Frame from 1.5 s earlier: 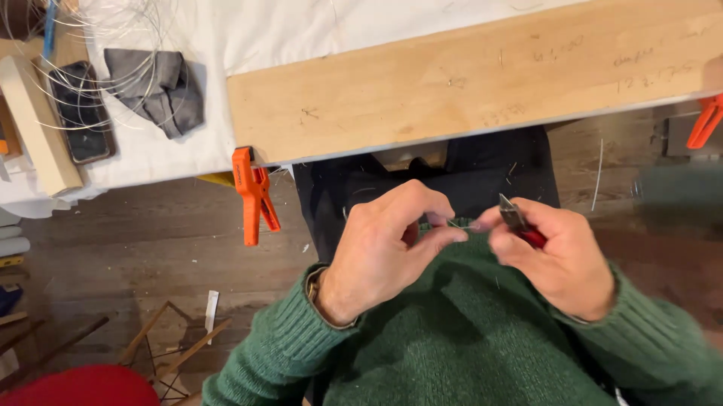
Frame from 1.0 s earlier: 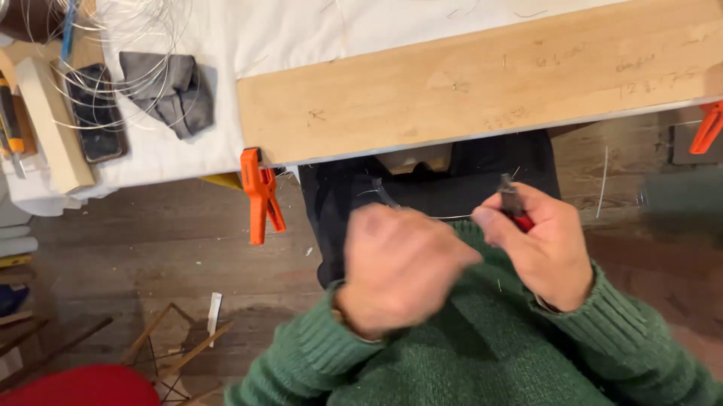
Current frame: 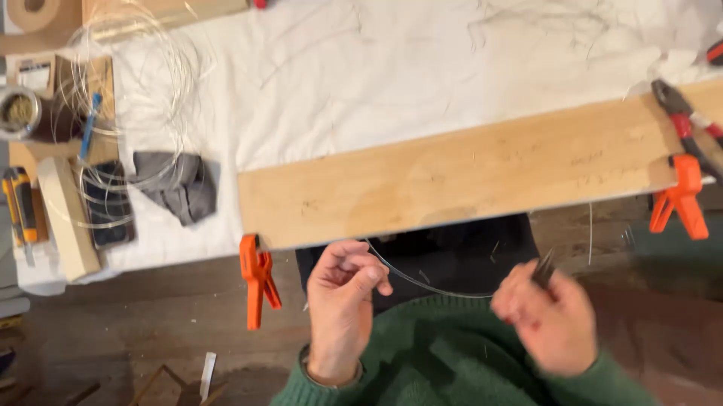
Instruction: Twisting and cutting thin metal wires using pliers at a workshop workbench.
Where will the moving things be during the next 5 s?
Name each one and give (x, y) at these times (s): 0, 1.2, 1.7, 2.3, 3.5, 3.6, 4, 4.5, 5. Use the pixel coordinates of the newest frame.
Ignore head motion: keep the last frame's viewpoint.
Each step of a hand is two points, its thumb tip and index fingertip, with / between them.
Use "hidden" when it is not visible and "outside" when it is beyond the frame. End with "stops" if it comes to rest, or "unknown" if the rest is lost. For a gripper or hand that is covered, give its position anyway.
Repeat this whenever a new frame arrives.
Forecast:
small red-handled pliers: (542, 279) hidden (611, 59) (593, 308) outside outside outside outside outside
thin metal wire piece: hidden hidden (321, 116) (304, 149) outside outside outside outside outside
left hand: (373, 267)/(364, 247) (278, 87)/(274, 79) (389, 122)/(389, 113) (307, 91)/(309, 96) outside outside outside outside (291, 246)/(295, 251)

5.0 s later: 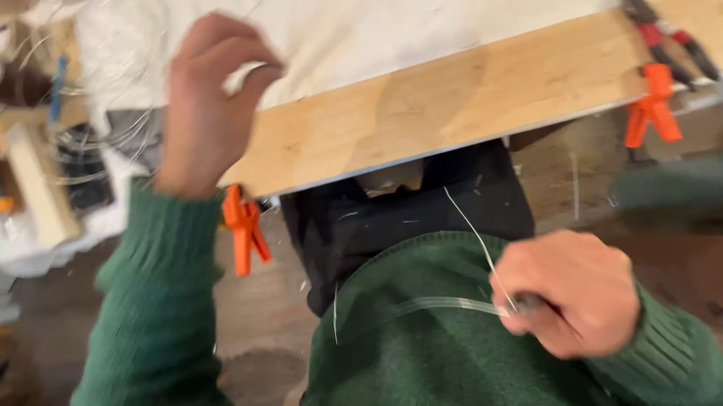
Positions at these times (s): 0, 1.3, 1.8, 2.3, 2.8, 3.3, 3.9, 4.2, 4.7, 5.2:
small red-handled pliers: (529, 303) (472, 205) (440, 151) (430, 187) (437, 232) (436, 231) (436, 229) (437, 230) (431, 226) (424, 220)
thin metal wire piece: (469, 303) (417, 195) (406, 154) (406, 184) (415, 249) (418, 244) (404, 221) (410, 210) (402, 233) (387, 212)
left hand: (278, 80)/(283, 76) (393, 198)/(360, 179) (378, 258)/(369, 247) (314, 262)/(298, 239) (388, 254)/(393, 241) (396, 249)/(395, 236) (407, 246)/(397, 235) (393, 251)/(388, 221) (384, 244)/(386, 231) (383, 221)/(369, 207)
right hand: (489, 305)/(503, 297) (456, 212)/(449, 224) (431, 145)/(427, 162) (420, 188)/(426, 211) (426, 250)/(415, 238) (413, 236)/(413, 226) (415, 230)/(416, 220) (421, 242)/(403, 248) (421, 242)/(437, 219) (425, 229)/(418, 244)

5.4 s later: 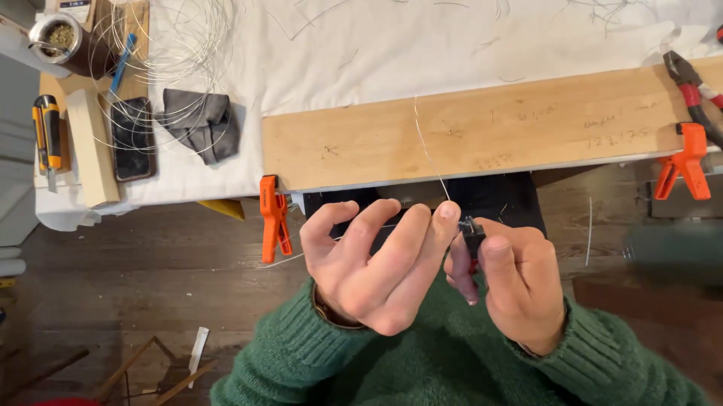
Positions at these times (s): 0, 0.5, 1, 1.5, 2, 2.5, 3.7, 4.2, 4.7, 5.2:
small red-handled pliers: (473, 238) (474, 238) (470, 241) (460, 241) (472, 251) (481, 222) (470, 206) (485, 202) (541, 219) (503, 238)
thin metal wire piece: (452, 220) (441, 233) (447, 223) (443, 235) (449, 241) (462, 194) (456, 166) (467, 192) (467, 221) (462, 247)
left hand: (433, 233)/(441, 201) (430, 251)/(433, 227) (438, 228)/(423, 217) (429, 246)/(425, 233) (434, 241)/(433, 227) (463, 215)/(453, 182) (441, 161)/(448, 126) (456, 182)/(455, 156) (452, 224)/(476, 184) (442, 246)/(461, 209)
right hand: (495, 237)/(460, 270) (469, 241)/(468, 251) (484, 240)/(454, 272) (466, 242)/(471, 265) (471, 250)/(466, 264) (508, 222)/(466, 265) (463, 215)/(453, 213) (471, 212)/(461, 198) (521, 222)/(504, 203) (489, 247)/(471, 233)

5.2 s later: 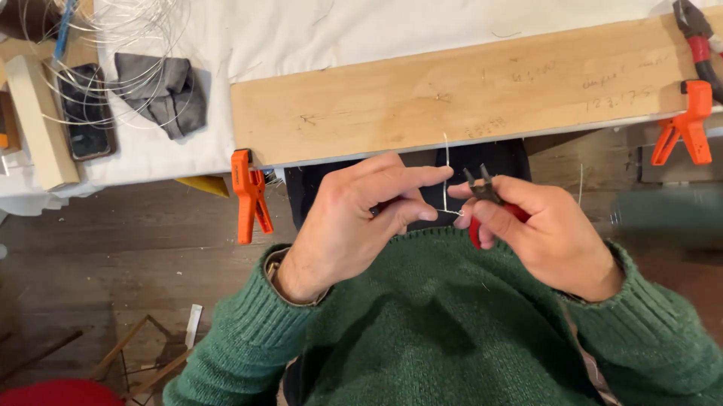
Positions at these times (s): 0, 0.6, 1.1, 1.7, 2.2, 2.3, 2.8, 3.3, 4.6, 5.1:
small red-handled pliers: (489, 200) (461, 226) (456, 231) (474, 186) (477, 203) (472, 203) (488, 197) (529, 236) (484, 231) (588, 171)
thin metal wire piece: (445, 211) (450, 226) (448, 230) (430, 205) (388, 198) (391, 205) (400, 213) (432, 185) (462, 227) (449, 162)
left hand: (423, 210)/(443, 169) (435, 232)/(454, 196) (443, 238)/(452, 202) (423, 223)/(425, 206) (345, 178)/(342, 172) (331, 184)/(329, 179) (332, 234)/(345, 223) (421, 195)/(425, 183) (452, 230)/(452, 213) (332, 180)/(343, 178)
right hand: (475, 210)/(456, 197) (455, 242)/(459, 217) (452, 246)/(454, 223) (485, 213)/(473, 188) (459, 218)/(444, 207) (448, 219)/(441, 202) (476, 181)/(475, 163) (490, 214)/(490, 198) (456, 236)/(463, 217) (538, 178)/(532, 188)

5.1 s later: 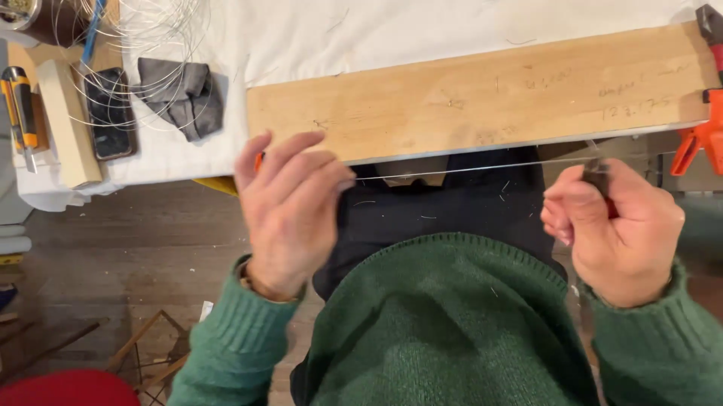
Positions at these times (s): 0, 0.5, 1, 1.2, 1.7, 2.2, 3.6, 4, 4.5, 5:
small red-handled pliers: (598, 183) (551, 206) (521, 231) (523, 238) (523, 224) (520, 168) (488, 236) (471, 236) (473, 218) (481, 147)
thin metal wire piece: (458, 170) (444, 183) (499, 198) (459, 191) (470, 206) (497, 178) (476, 207) (449, 234) (454, 207) (464, 133)
left hand: (343, 185)/(353, 185) (377, 215)/(348, 160) (475, 228)/(509, 202) (478, 228)/(500, 205) (461, 224)/(454, 200) (466, 302)/(463, 305) (470, 264)/(466, 209) (434, 241)/(433, 234) (449, 208)/(442, 205) (445, 125)/(445, 109)
right hand: (547, 188)/(541, 198) (523, 200)/(530, 203) (509, 228)/(510, 221) (507, 233)/(509, 227) (500, 219)/(498, 225) (506, 180)/(497, 207) (485, 249)/(465, 278) (456, 246)/(466, 242) (469, 223)/(463, 243) (483, 144)/(473, 179)

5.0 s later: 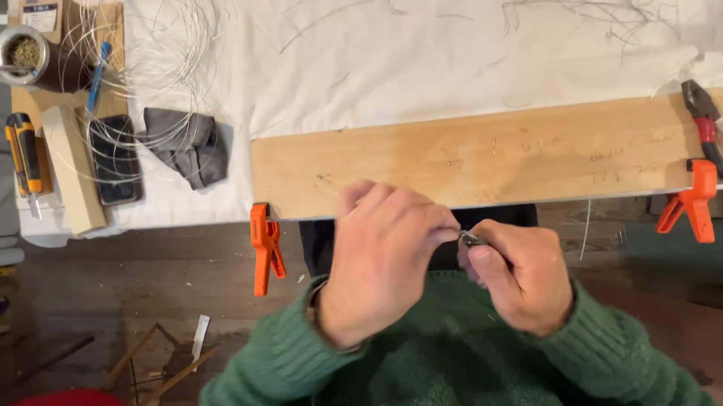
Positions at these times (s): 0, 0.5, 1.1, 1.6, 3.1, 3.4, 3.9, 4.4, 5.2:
small red-handled pliers: (474, 239) (454, 219) (460, 211) (466, 219) (470, 226) (475, 235) (470, 220) (473, 221) (525, 206)
thin metal wire piece: (459, 233) (438, 207) (441, 179) (426, 207) (452, 210) (454, 222) (454, 197) (453, 205) (429, 195)
left hand: (441, 232)/(441, 220) (411, 218)/(425, 188) (427, 190)/(429, 164) (427, 206)/(432, 187) (445, 202)/(441, 183) (441, 203)/(439, 212) (438, 206)/(446, 170) (444, 206)/(443, 179) (332, 174)/(319, 171)
right hand: (476, 245)/(466, 262) (460, 222)/(456, 254) (476, 215)/(451, 258) (466, 219)/(464, 249) (468, 223)/(466, 248) (465, 233)/(467, 247) (480, 221)/(466, 259) (485, 219)/(482, 257) (534, 204)/(519, 242)

